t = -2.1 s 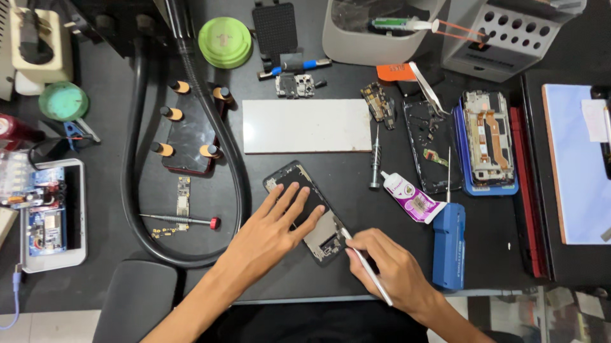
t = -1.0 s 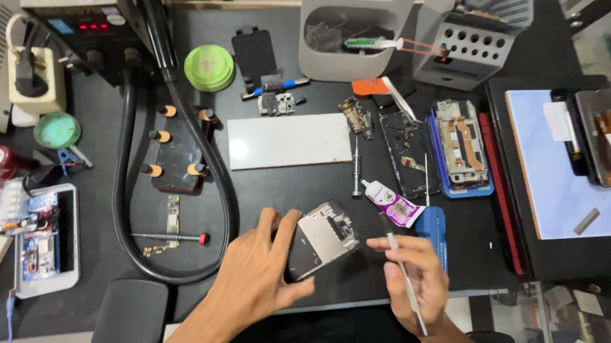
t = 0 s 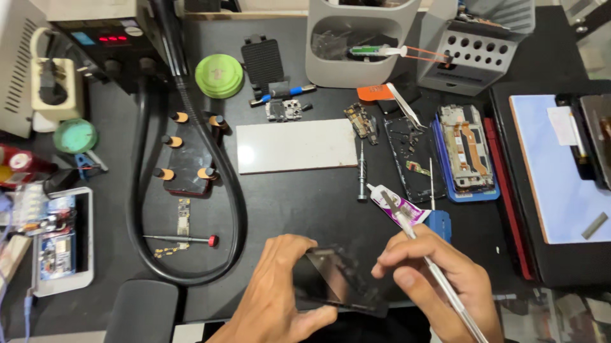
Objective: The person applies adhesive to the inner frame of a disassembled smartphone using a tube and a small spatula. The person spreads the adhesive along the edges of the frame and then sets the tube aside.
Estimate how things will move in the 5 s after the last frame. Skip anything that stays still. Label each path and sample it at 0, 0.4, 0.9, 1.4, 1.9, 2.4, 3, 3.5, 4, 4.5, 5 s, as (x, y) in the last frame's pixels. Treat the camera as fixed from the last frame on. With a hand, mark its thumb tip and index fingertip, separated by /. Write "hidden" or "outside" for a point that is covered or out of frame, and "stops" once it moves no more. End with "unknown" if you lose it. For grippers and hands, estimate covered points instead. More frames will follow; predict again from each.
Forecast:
black smartphone inner frame: (329, 279) (327, 287) (331, 288) (315, 255) (310, 247) (310, 247) (313, 247) (315, 246) (325, 258) stops
thin silver spatula: (434, 272) (399, 274) (416, 277) (413, 268) (374, 266) (370, 272) hidden hidden hidden hidden (382, 260)
left hand: (333, 306)/(309, 240) (338, 290)/(305, 243) (328, 287)/(305, 248) (321, 280)/(301, 224) (308, 253)/(284, 217) (309, 255)/(284, 220) (305, 257)/(290, 219) (311, 257)/(290, 218) (320, 271)/(306, 228) (324, 272)/(302, 227) (328, 276)/(307, 225)
right hand: (398, 271)/(387, 258) (368, 290)/(363, 278) (407, 276)/(384, 265) (440, 266)/(407, 253) (367, 274)/(360, 244) (359, 273)/(353, 243) (358, 271)/(351, 241) (361, 272)/(354, 244) (371, 258)/(368, 233) (360, 279)/(352, 253) (378, 262)/(372, 230)

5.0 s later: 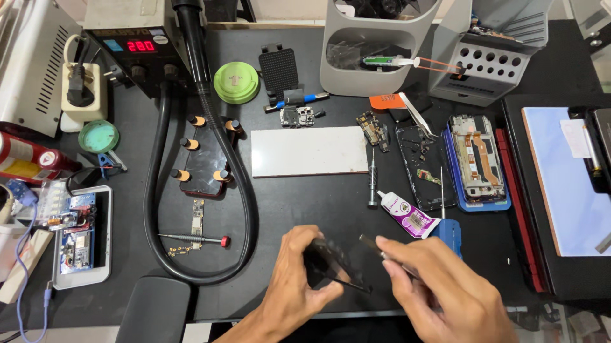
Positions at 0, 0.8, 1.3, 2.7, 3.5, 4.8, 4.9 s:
black smartphone inner frame: (332, 264) (316, 236) (311, 243) (329, 255) (371, 295) stops
thin silver spatula: (393, 261) (383, 269) (358, 240) stops
white and purple adhesive tube: (408, 215) (408, 215) (408, 215) (437, 231) (419, 217) (444, 240) (454, 274)
left hand: (338, 281)/(318, 230) (324, 267)/(298, 212) (312, 233)/(318, 221) (314, 222)/(356, 240) (321, 240)/(404, 268) (324, 257)/(404, 265) (323, 257)/(400, 266)
right hand: (389, 268)/(383, 235) (366, 258)/(368, 246) (382, 225)/(387, 198) (415, 229)/(423, 217) (422, 228)/(422, 206) (494, 251)/(442, 228) (493, 279)/(442, 264)

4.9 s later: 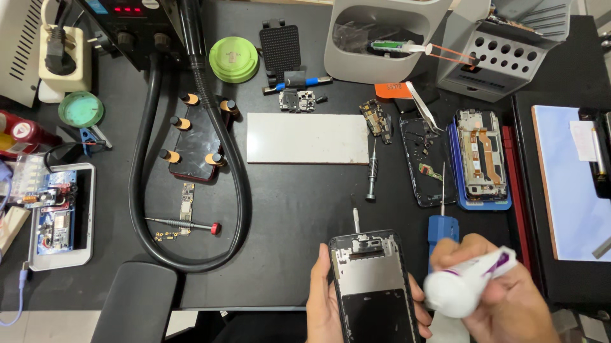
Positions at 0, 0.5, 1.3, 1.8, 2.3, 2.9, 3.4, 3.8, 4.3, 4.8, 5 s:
black smartphone inner frame: (372, 293) (372, 301) (372, 303) (373, 304) (374, 306) (373, 307) (374, 308) stops
white and purple adhesive tube: (470, 281) (401, 293) (398, 294) (398, 293) (398, 294) (394, 300) (398, 300) stops
left hand: (321, 249)/(402, 263) (326, 261)/(370, 256) (327, 262)/(376, 259) (327, 264)/(373, 257) (328, 264)/(371, 257) (328, 266)/(369, 259) stops
right hand: (496, 281)/(442, 262) (385, 298)/(397, 259) (387, 301)/(394, 264) (386, 302)/(395, 262) (387, 301)/(395, 260) (382, 308)/(391, 265) (387, 311)/(396, 266) (391, 313)/(398, 273) (394, 312)/(401, 273) (389, 318)/(398, 276) (390, 321)/(397, 274)

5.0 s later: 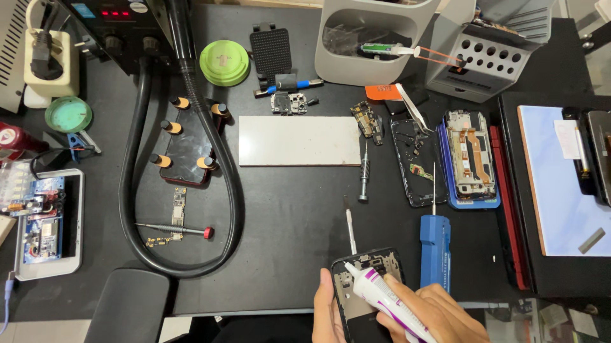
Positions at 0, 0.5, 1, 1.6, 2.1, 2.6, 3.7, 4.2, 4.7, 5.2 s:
black smartphone inner frame: (370, 311) (369, 314) (371, 312) (365, 303) (352, 220) (391, 170) (353, 247) stops
white and purple adhesive tube: (390, 304) (388, 307) (395, 304) (399, 297) (426, 208) (444, 175) (357, 227) stops
left hand: (319, 271)/(363, 261) (320, 272)/(363, 265) (320, 273)/(363, 263) (315, 267)/(358, 255) (329, 180)/(373, 171) (384, 168)/(393, 125) (344, 277)/(348, 208) (345, 276)/(347, 212) (344, 278)/(345, 213) (345, 279)/(349, 210)
right hand: (383, 320)/(390, 274) (387, 325)/(392, 284) (389, 318)/(394, 278) (394, 307)/(393, 271) (435, 210)/(400, 201) (459, 178)/(427, 161) (349, 228)/(351, 210) (352, 229)/(352, 211) stops

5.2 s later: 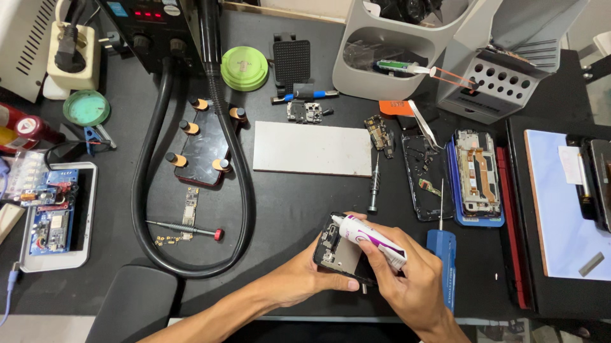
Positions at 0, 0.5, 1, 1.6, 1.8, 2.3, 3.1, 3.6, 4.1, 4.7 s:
white and purple adhesive tube: (371, 240) (372, 241) (371, 243) (373, 243) (371, 246) (369, 247) (366, 248) (365, 250) stops
right hand: (364, 242)/(365, 225) (364, 245)/(366, 225) (363, 246)/(363, 229) (365, 246)/(365, 230) (364, 248)/(364, 231) (362, 251)/(362, 232) (361, 251)/(362, 233) (360, 254)/(359, 236) (358, 256)/(359, 237) (356, 259)/(359, 238)

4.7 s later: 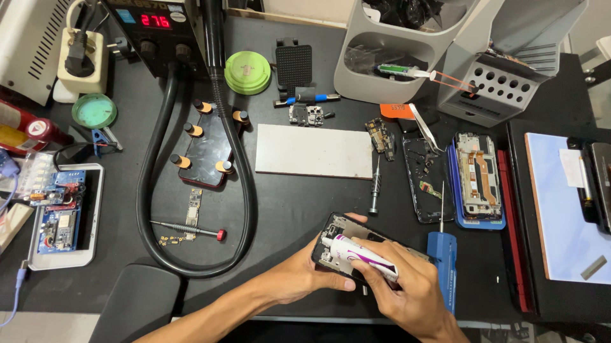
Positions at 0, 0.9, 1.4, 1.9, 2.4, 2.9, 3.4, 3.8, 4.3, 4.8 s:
black smartphone inner frame: (370, 256) (372, 255) (372, 253) (361, 236) (343, 199) (345, 210) (336, 230) (337, 232) (331, 229) (333, 224)
white and purple adhesive tube: (363, 256) (360, 261) (359, 262) (435, 219) (406, 204) (403, 203) (388, 209) (446, 188) (439, 195) (432, 202)
left hand: (353, 290)/(363, 221) (352, 290)/(362, 222) (350, 288)/(361, 223) (343, 268)/(346, 200) (325, 227)/(327, 169) (273, 173)/(335, 177) (307, 200)/(334, 200) (308, 207)/(332, 203) (304, 207)/(327, 199) (305, 205)/(326, 196)
right hand: (356, 262)/(359, 240) (353, 267)/(356, 245) (355, 267)/(355, 246) (429, 222)/(424, 209) (418, 208)/(389, 200) (416, 202)/(387, 196) (401, 210)/(377, 208) (463, 194)/(431, 178) outside (445, 204)/(422, 191)

